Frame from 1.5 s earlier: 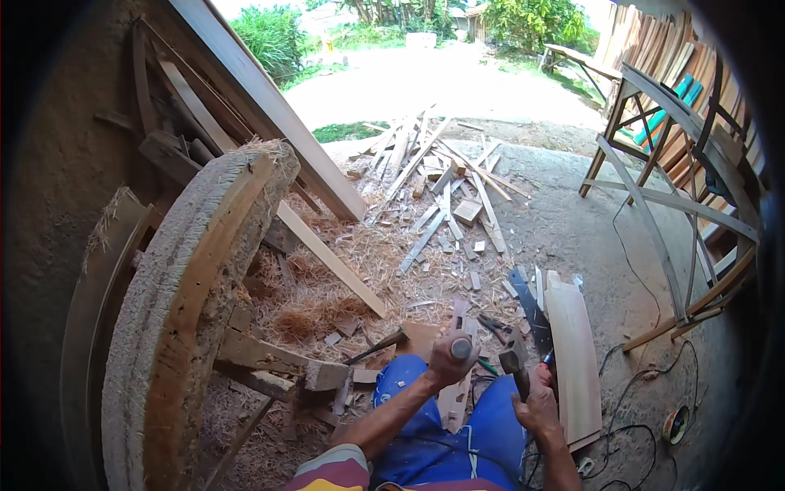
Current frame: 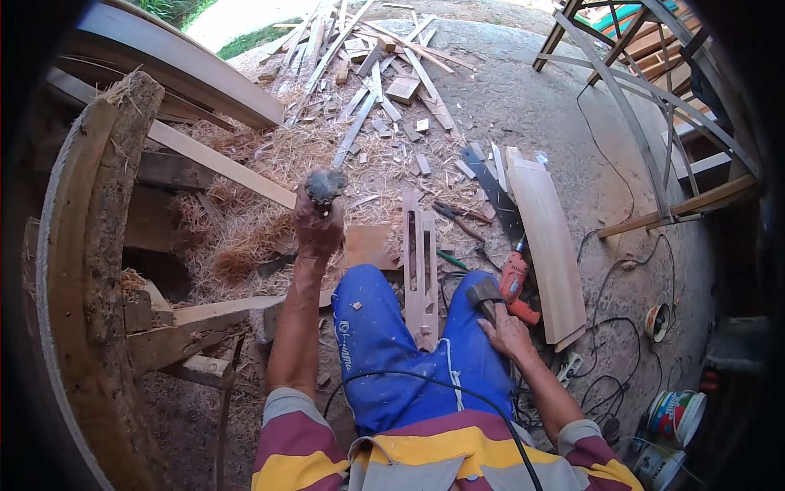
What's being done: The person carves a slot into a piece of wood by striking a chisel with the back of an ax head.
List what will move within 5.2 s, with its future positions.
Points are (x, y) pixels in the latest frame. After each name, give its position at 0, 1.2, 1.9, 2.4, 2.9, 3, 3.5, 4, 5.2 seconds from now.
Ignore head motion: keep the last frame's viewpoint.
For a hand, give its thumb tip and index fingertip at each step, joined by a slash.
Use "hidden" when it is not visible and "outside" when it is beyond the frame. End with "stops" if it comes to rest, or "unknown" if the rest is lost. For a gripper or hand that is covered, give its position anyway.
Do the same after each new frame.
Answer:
ax with wooden handle: (493, 313) (491, 310) (510, 265) (744, 312) (484, 300) (493, 297) (494, 316) (494, 301) (437, 142)
metal chisel with mushroomed head: (324, 196) (398, 254) (421, 273) (421, 278) (420, 254) (428, 259) (406, 186) (420, 177) (410, 183)
left hand: (334, 205)/(329, 185) (426, 239)/(419, 250) (443, 260)/(436, 251) (438, 269)/(432, 268) (446, 248)/(438, 253) (452, 249)/(440, 261) (438, 170)/(425, 183) (442, 170)/(436, 177) (427, 183)/(424, 185)
right hand: (481, 322)/(498, 310) (480, 319)/(497, 309) (484, 316)/(510, 255) (633, 329)/(700, 252) (482, 323)/(491, 291) (481, 325)/(492, 295) (480, 340)/(488, 308) (478, 328)/(486, 296) (457, 156)/(452, 145)

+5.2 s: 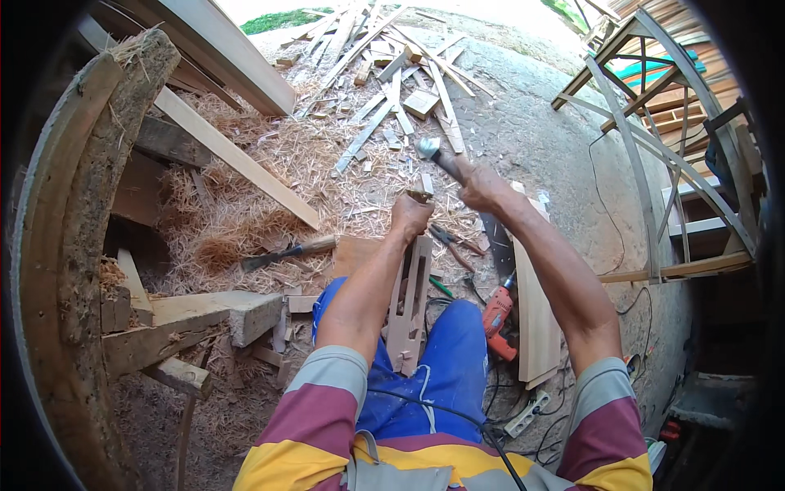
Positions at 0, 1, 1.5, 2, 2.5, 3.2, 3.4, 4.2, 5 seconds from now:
ax with wooden handle: (454, 168) (457, 203) (441, 204) (432, 211) (522, 113) (503, 144) (462, 242) (468, 348) (486, 364)
metal chisel with mushroomed head: (417, 204) (419, 213) (420, 219) (409, 220) (418, 223) (421, 229) (424, 260) (395, 308) (418, 313)
left hand: (433, 205)/(428, 206) (434, 213)/(434, 211) (439, 215)/(433, 218) (435, 220)/(431, 225) (433, 223)/(430, 229) (436, 229)/(432, 233) (438, 257)/(434, 256) (431, 300)/(414, 313) (449, 314)/(433, 317)
right hand: (471, 187)/(468, 173) (479, 222)/(473, 207) (469, 207)/(465, 197) (476, 200)/(475, 191) (501, 145)/(509, 124) (491, 186)/(496, 172) (481, 266)/(476, 247) (454, 372)/(460, 343) (467, 389)/(477, 360)

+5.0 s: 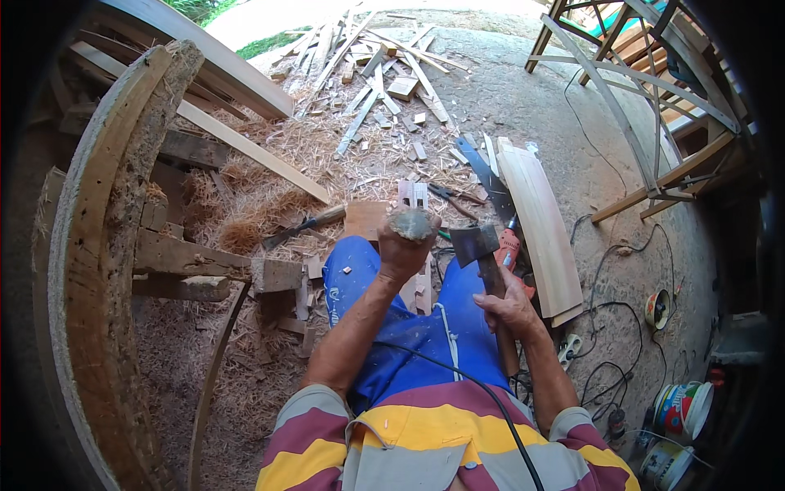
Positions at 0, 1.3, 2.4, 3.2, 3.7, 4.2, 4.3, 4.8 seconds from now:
ax with wooden handle: (489, 273) (441, 255) (495, 261) (471, 268) stops
metal chisel with mushroomed head: (412, 230) (400, 261) (342, 156) (362, 178) (386, 149) stops
left hand: (440, 225)/(427, 231) (430, 261)/(419, 253) (366, 137)/(356, 146) (386, 162)/(377, 174) (407, 150)/(399, 144) (416, 143)/(410, 145) (420, 138)/(413, 144) (410, 136)/(407, 144)
right hand: (475, 298)/(482, 275) (442, 278)/(444, 246) (477, 280)/(488, 263) (470, 281)/(479, 269) stops

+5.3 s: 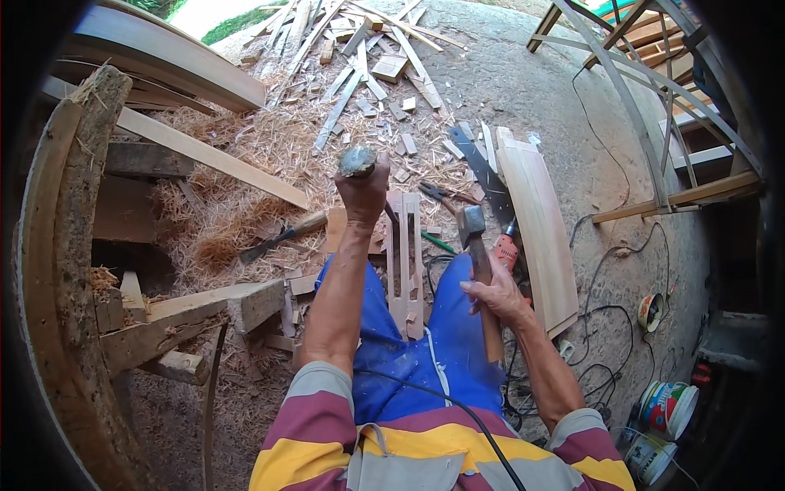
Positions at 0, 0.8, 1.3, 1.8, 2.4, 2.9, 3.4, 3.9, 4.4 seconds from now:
ax with wooden handle: (480, 259) (533, 62) (626, 47) (474, 193) (469, 229) (487, 267) (459, 277) stops
metal chisel with mushroomed head: (364, 176) (396, 163) (395, 168) (399, 188) (410, 218) (385, 150) (332, 225) (330, 240) (318, 201)
left hand: (405, 161)/(400, 170) (415, 162)/(412, 164) (413, 167)/(408, 171) (423, 179)/(414, 182) (431, 199)/(418, 209) (421, 145)/(403, 154) (343, 226)/(327, 216) (343, 242)/(331, 234) (337, 194)/(322, 191)
right hand: (464, 286)/(470, 260) (476, 122)/(508, 41) (551, 115)/(579, 30) (480, 194)/(486, 162) (461, 265)/(468, 218) (474, 287)/(489, 251) (456, 297)/(467, 275) stops

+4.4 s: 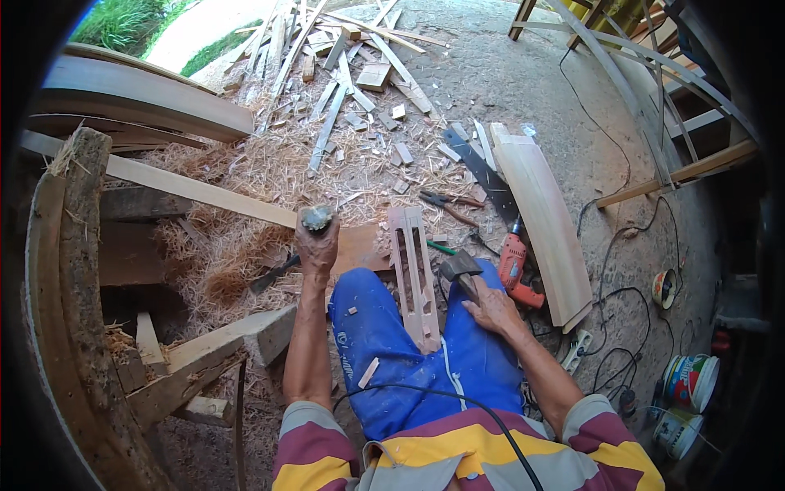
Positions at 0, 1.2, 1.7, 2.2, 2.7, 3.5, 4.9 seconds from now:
ax with wooden handle: (470, 284) (474, 281) (477, 283) (473, 282) (476, 283) (475, 283) (415, 163)
metal chisel with mushroomed head: (316, 227) (383, 168) (394, 165) (375, 177) (374, 186) (361, 189) (383, 182)
left hand: (334, 218)/(319, 216) (411, 144)/(403, 154) (414, 169)/(396, 147) (400, 153)/(384, 152) (396, 160)/(391, 173) (386, 162)/(382, 169) (402, 150)/(400, 147)
right hand: (465, 304)/(475, 280) (467, 299)/(475, 273) (468, 300)/(475, 275) (466, 301)/(472, 276) (467, 301)/(474, 276) (467, 301)/(474, 276) (442, 187)/(430, 147)

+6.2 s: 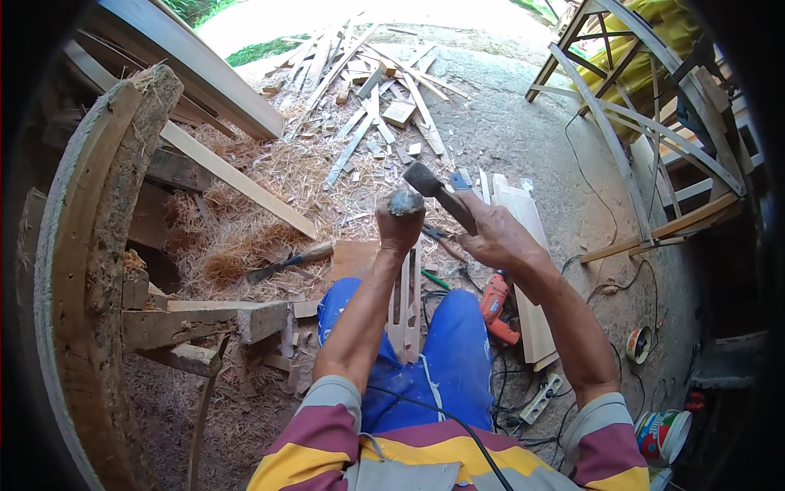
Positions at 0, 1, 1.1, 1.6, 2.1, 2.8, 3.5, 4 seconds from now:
ax with wooden handle: (450, 203) (491, 300) (492, 298) (476, 301) (475, 299) (476, 298) (428, 232) (428, 224)
metal chisel with mushroomed head: (404, 211) (401, 206) (401, 187) (383, 198) (388, 195) (382, 198) (391, 235) (393, 230)
left hand: (419, 198)/(414, 196) (427, 181)/(417, 184) (433, 175)/(420, 186) (410, 179)/(402, 194) (414, 177)/(407, 191) (406, 183)/(401, 191) (423, 219)/(422, 206) (421, 214)/(418, 208)
right hand: (467, 230)/(459, 195) (475, 327)/(487, 296) (475, 325)/(487, 296) (459, 331)/(471, 298) (458, 328)/(470, 295) (458, 327)/(471, 293) (453, 265)/(453, 225) (454, 244)/(456, 208)

